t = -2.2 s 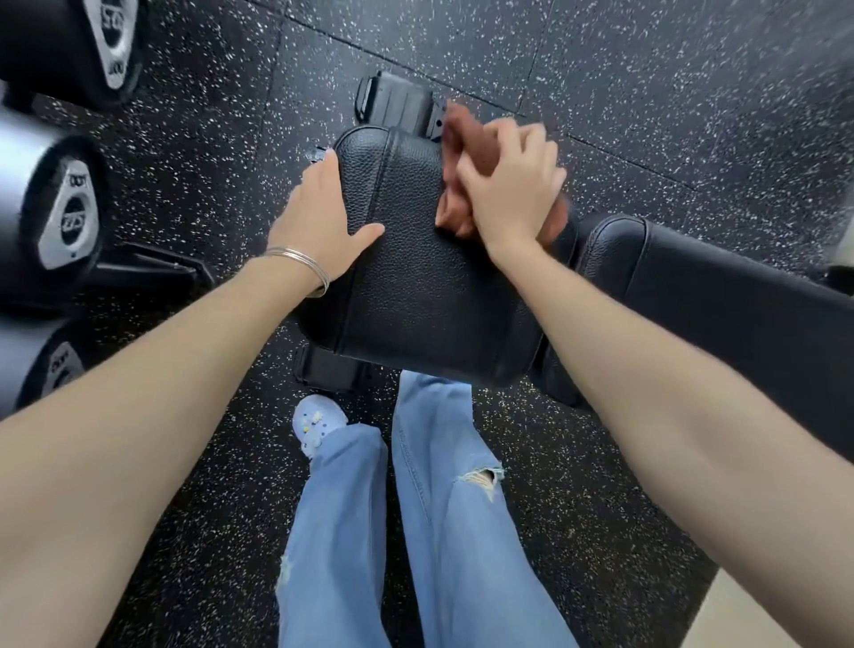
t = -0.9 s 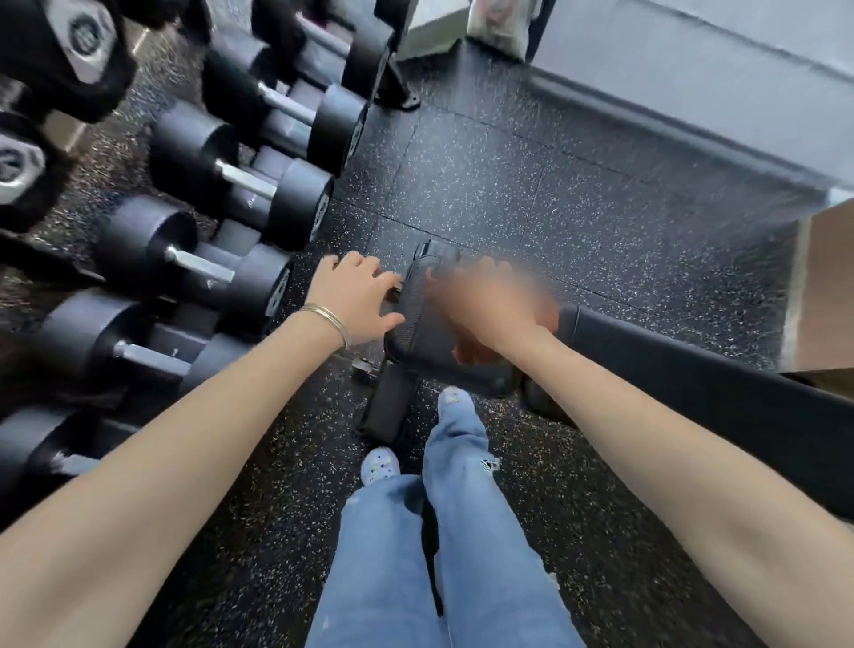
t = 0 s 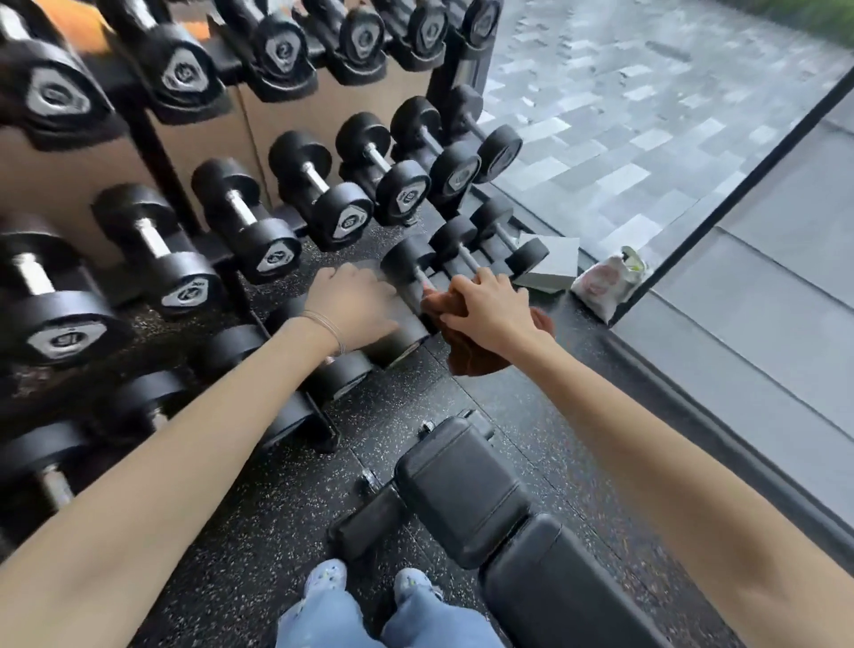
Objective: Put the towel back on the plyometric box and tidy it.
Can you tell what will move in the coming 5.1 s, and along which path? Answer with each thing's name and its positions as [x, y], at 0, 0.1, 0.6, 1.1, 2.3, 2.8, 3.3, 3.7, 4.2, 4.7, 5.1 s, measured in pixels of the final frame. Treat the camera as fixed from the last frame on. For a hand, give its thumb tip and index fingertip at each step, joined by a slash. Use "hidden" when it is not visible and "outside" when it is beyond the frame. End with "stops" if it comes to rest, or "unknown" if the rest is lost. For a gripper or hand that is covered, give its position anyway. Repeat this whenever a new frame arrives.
brown towel: [480, 331] [470, 326] [343, 354] [56, 559] outside outside hidden hidden hidden outside outside
left hand: [400, 318]/[394, 284] [391, 321]/[383, 287] [259, 398]/[234, 365] outside unknown
right hand: [441, 316]/[455, 291] [431, 314]/[442, 291] [300, 363]/[301, 328] outside outside unknown

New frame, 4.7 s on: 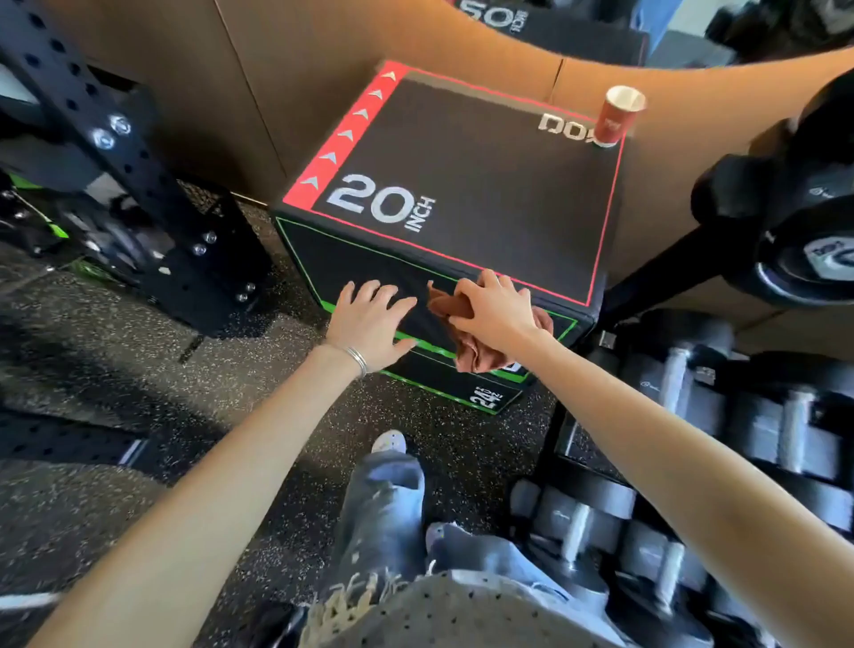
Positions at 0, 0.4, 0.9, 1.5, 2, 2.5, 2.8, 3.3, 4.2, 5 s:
brown towel: [483, 329] [459, 249] [452, 210] [466, 212] [470, 213] [492, 191] [499, 176] [501, 102] [475, 182] [476, 189]
left hand: [415, 334]/[414, 291] [396, 251]/[402, 215] [414, 228]/[421, 198] [447, 218]/[457, 201] [453, 202]/[463, 192] [491, 215]/[481, 190] [467, 178]/[472, 170] [472, 87]/[476, 81] [469, 197]/[485, 169] [432, 201]/[453, 163]
right hand: [453, 314]/[460, 294] [438, 232]/[449, 216] [449, 209]/[453, 186] [504, 236]/[499, 227] [510, 233]/[501, 217] [515, 182]/[518, 178] [525, 176]/[524, 172] [536, 103]/[536, 97] [487, 186]/[491, 166] [523, 213]/[513, 183]

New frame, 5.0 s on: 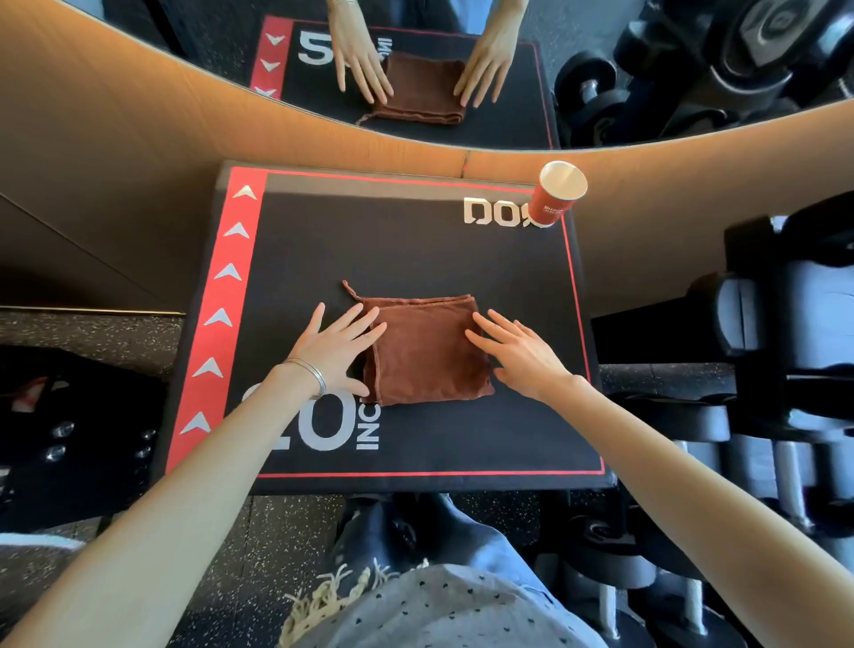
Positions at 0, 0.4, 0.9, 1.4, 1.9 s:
brown towel: [426, 349] [425, 349] [433, 329] [458, 262] [470, 218]
left hand: [376, 384]/[384, 318] [404, 378]/[410, 335] [413, 371]/[423, 319] [453, 296]/[451, 257] [461, 249]/[463, 210]
right hand: [492, 365]/[467, 327] [489, 358]/[469, 346] [452, 373]/[450, 330] [473, 298]/[472, 265] [479, 252]/[482, 220]

